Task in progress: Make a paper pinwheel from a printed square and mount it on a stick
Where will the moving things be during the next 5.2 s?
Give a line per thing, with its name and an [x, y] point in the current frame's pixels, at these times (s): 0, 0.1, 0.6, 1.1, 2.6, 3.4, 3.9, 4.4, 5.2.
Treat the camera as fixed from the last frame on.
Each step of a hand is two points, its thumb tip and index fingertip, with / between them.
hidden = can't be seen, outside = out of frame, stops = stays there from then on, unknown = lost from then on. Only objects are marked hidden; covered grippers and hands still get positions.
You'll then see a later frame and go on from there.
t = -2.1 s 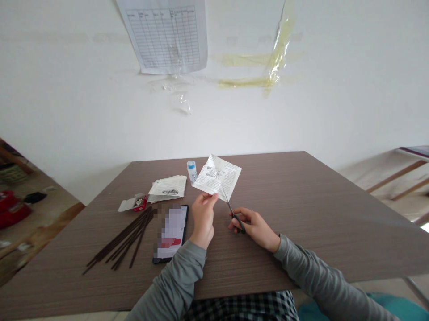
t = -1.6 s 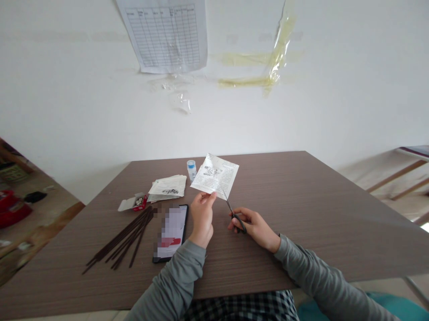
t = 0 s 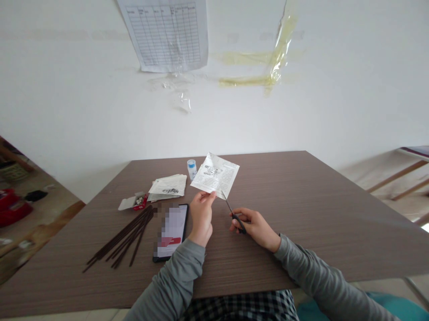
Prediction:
printed paper square: [215, 175] [215, 175] [219, 176] [219, 177] [222, 178] [223, 178] [223, 180] [221, 180] [224, 185]
black-handled scissors: [233, 214] [233, 214] [234, 213] [235, 214] [235, 212] [235, 211] [235, 211] [235, 213] [246, 188]
left hand: [219, 188]/[211, 194] [219, 188]/[211, 193] [221, 191]/[214, 194] [221, 191]/[214, 194] [225, 193]/[217, 195] [226, 194]/[219, 196] [225, 195]/[219, 194] [223, 191]/[216, 195] [213, 194]/[212, 194]
right hand: [225, 220]/[228, 219] [226, 221]/[228, 219] [227, 218]/[229, 217] [227, 218]/[229, 217] [226, 219]/[231, 215] [227, 217]/[231, 214] [226, 217]/[231, 215] [225, 220]/[230, 218] [240, 190]/[242, 183]

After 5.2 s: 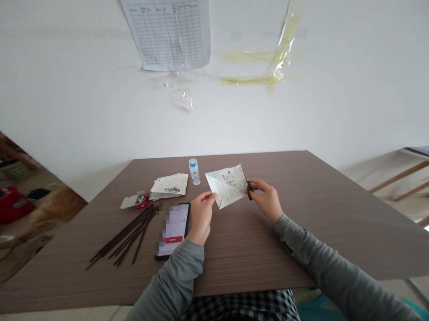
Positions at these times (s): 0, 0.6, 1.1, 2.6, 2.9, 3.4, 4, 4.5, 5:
printed paper square: [227, 185] [231, 186] [230, 183] [220, 176] [216, 174] [213, 172] [217, 173] stops
black-handled scissors: [249, 187] [251, 192] [249, 193] [245, 201] [242, 208] [238, 210] [234, 213] stops
left hand: [217, 193]/[215, 193] [220, 190]/[216, 193] [236, 198]/[228, 198] [228, 191]/[220, 196] [225, 189]/[216, 194] [222, 188]/[214, 192] [225, 188]/[217, 194] stops
right hand: [243, 190]/[245, 183] [244, 193]/[247, 186] [241, 193]/[246, 187] [235, 202]/[239, 199] [234, 209]/[236, 210] [231, 213]/[232, 214] [226, 219]/[229, 216] stops

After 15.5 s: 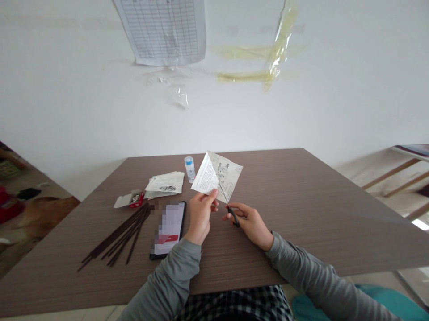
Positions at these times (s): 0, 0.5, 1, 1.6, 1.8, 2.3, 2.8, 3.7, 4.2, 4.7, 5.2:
printed paper square: [217, 175] [216, 175] [212, 178] [223, 185] [222, 186] [221, 186] [224, 181] stops
black-handled scissors: [229, 209] [229, 210] [240, 203] [242, 180] [240, 183] [240, 188] [241, 185] [237, 191] [242, 190] [239, 190] [242, 188]
left hand: [222, 188]/[214, 195] [222, 187]/[214, 195] [217, 185]/[210, 194] [222, 194]/[219, 198] [220, 195]/[218, 199] [216, 189]/[212, 199] [216, 188]/[211, 192] [226, 193]/[223, 194] [224, 195]/[221, 197] [220, 191]/[218, 196] [230, 198]/[226, 201]
right hand: [221, 214]/[222, 210] [221, 215]/[223, 211] [235, 205]/[234, 198] [238, 184]/[238, 178] [237, 189]/[239, 181] [239, 195]/[238, 186] [237, 193]/[239, 184] [229, 195]/[235, 188] [234, 190]/[239, 184] [230, 193]/[236, 186] [234, 190]/[240, 183]

